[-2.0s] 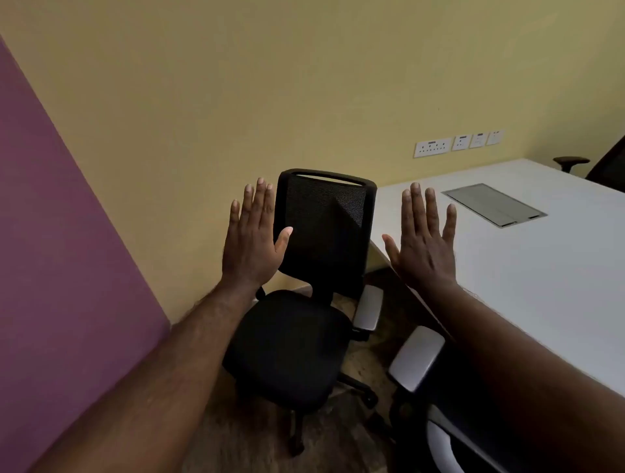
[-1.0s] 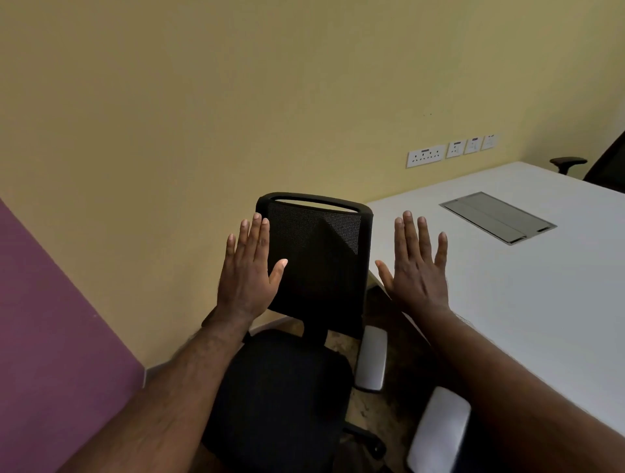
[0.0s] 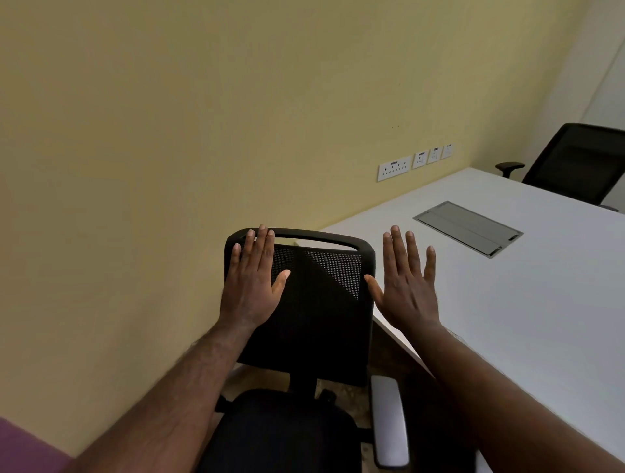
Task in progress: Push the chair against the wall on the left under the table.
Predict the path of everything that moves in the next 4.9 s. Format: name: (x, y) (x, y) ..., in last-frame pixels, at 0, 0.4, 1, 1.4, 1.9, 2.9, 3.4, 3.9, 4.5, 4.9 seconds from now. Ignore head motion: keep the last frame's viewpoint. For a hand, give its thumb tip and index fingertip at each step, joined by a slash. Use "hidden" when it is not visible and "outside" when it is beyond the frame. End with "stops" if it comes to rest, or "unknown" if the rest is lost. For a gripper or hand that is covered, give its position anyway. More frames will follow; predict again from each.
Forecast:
black mesh office chair: (303, 361) (303, 361) (303, 359) (299, 363) (281, 363) (251, 372) (232, 385) (214, 407) (224, 376) (218, 392)
left hand: (283, 271)/(265, 233) (280, 249)/(265, 218) (282, 238)/(272, 226) (281, 239)/(268, 225) (254, 243)/(234, 230) (183, 278)/(153, 262) (141, 303)/(113, 281) (96, 317)/(93, 296) (64, 343)/(63, 322) (54, 370)/(52, 346)
right hand: (369, 275)/(391, 236) (350, 250)/(368, 219) (341, 241)/(353, 235) (338, 240)/(348, 240) (307, 244)/(320, 227) (233, 264)/(251, 236) (170, 285)/(202, 259) (99, 329)/(142, 293) (52, 391)/(105, 335) (36, 440)/(86, 368)

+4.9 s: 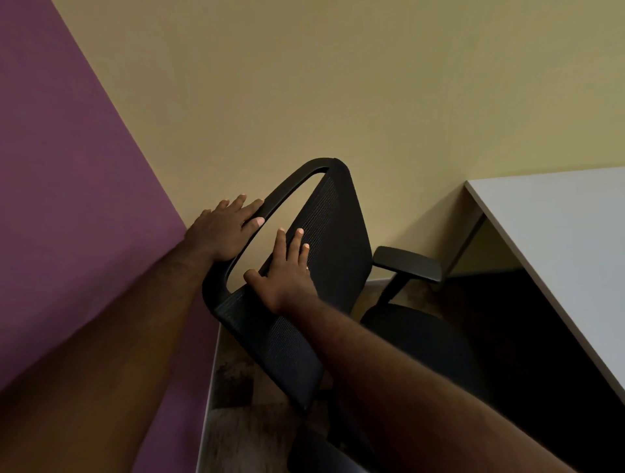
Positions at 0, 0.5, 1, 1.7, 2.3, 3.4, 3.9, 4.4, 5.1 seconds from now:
black mesh office chair: (342, 297) (335, 311) (343, 377) (369, 385) (456, 365) (451, 269) (459, 276) (489, 295) (497, 289)
left hand: (260, 218)/(258, 198) (234, 274)/(228, 246) (193, 308)/(220, 272) (240, 298)/(253, 296) (372, 261)/(366, 264) (464, 211)/(454, 209) (488, 198)/(483, 196) (510, 189)/(521, 188) (522, 190)/(533, 187)
right hand: (246, 270)/(282, 228) (244, 337)/(263, 280) (177, 417)/(226, 360) (256, 395)/(259, 388) (402, 344)/(407, 354) (493, 272)/(496, 278) (518, 253)/(524, 255) (565, 251)/(574, 249) (582, 248)/(590, 249)

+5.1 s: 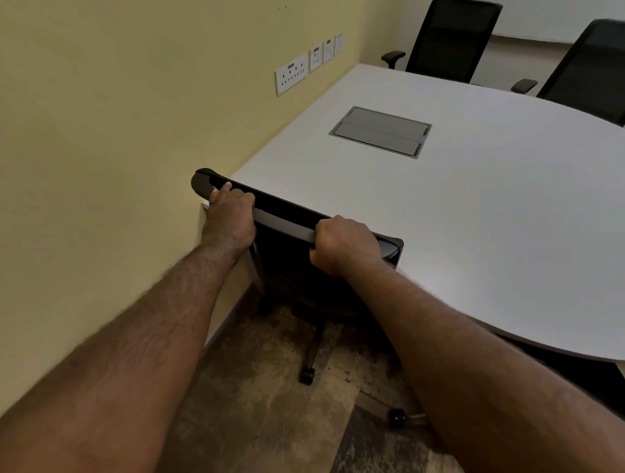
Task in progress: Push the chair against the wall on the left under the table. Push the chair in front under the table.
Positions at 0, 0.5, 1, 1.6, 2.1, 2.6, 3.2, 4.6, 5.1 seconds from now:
black mesh office chair: (298, 278) (309, 268) stops
black mesh office chair: (576, 375) (576, 375) (576, 375) (576, 375) (576, 375) (576, 375) outside outside outside
left hand: (241, 218)/(247, 207) (287, 237)/(272, 180) (379, 261)/(345, 176) outside outside outside outside unknown
right hand: (318, 247)/(324, 247) (325, 259)/(361, 187) (478, 296)/(525, 206) outside outside outside outside outside unknown

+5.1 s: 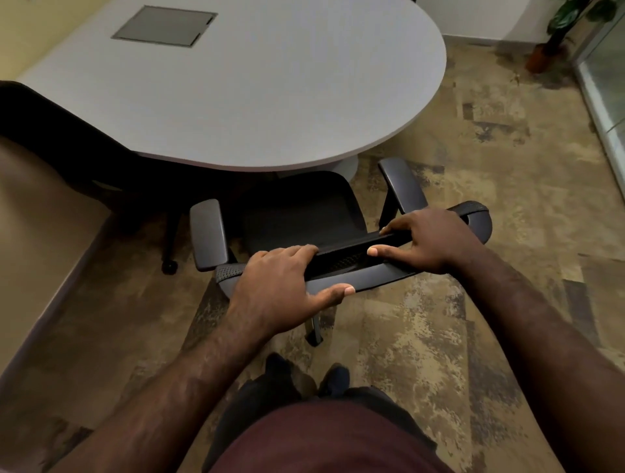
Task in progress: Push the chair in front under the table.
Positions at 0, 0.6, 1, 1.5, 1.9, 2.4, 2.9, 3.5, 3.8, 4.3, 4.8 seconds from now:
black mesh office chair: (327, 258) (310, 259) (310, 259) (297, 234) (302, 246) (318, 262) (323, 256) (319, 274) stops
left hand: (353, 284)/(315, 245) (278, 222)/(264, 214) (187, 201)/(182, 205) (209, 218)/(217, 233) (211, 220)/(217, 238) (220, 235)/(226, 252) (212, 231)/(211, 237) (251, 181)/(249, 154) (307, 171)/(300, 136) (374, 167)/(366, 128) (389, 168)/(382, 136)
right hand: (369, 245)/(378, 230) (339, 205)/(354, 205) (220, 192)/(226, 165) (211, 257)/(216, 208) (211, 265)/(214, 216) (219, 276)/(221, 231) (214, 249)/(223, 210) (282, 160)/(301, 113) (355, 165)/(370, 117) (428, 168)/(445, 124) (432, 160)/(446, 133)

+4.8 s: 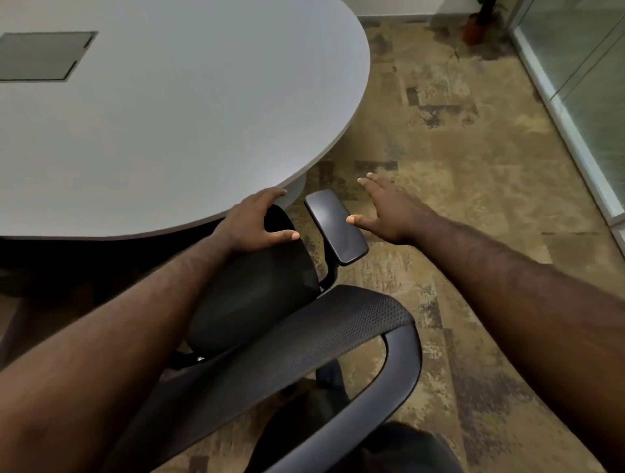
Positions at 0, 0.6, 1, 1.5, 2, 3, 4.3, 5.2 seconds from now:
black mesh office chair: (269, 327) (269, 327) (264, 340) (274, 336) (283, 337) (281, 317) (238, 453) (208, 383)
left hand: (297, 233)/(284, 187) (335, 228)/(314, 197) (345, 250)/(327, 208) (347, 249)/(324, 207) (346, 261)/(325, 219) (338, 244)/(312, 206) outside outside
right hand: (348, 216)/(362, 174) (336, 221)/(351, 190) (329, 217)/(330, 217) (329, 231)/(319, 229) (331, 245)/(320, 239) (335, 224)/(335, 201) (310, 449)/(323, 420) (319, 354)/(323, 350)

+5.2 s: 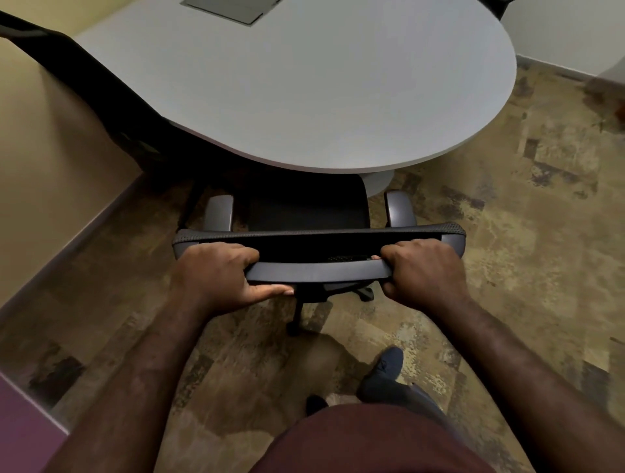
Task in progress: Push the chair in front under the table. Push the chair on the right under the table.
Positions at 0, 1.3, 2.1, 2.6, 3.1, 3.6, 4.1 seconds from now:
black mesh office chair: (312, 254) (292, 144) (284, 132) (286, 135) (285, 143) (291, 142) (332, 135)
left hand: (291, 286)/(243, 278) (268, 137)/(232, 133) (263, 122)/(225, 113) (276, 119)/(236, 112) (270, 131)/(236, 128) (284, 118)/(276, 100) (397, 55)/(393, 42)
right hand: (387, 279)/(396, 273) (345, 159)/(351, 150) (338, 143)/(345, 135) (351, 141)/(357, 133) (349, 153)/(352, 142) (353, 160)/(374, 119) (475, 128)/(493, 94)

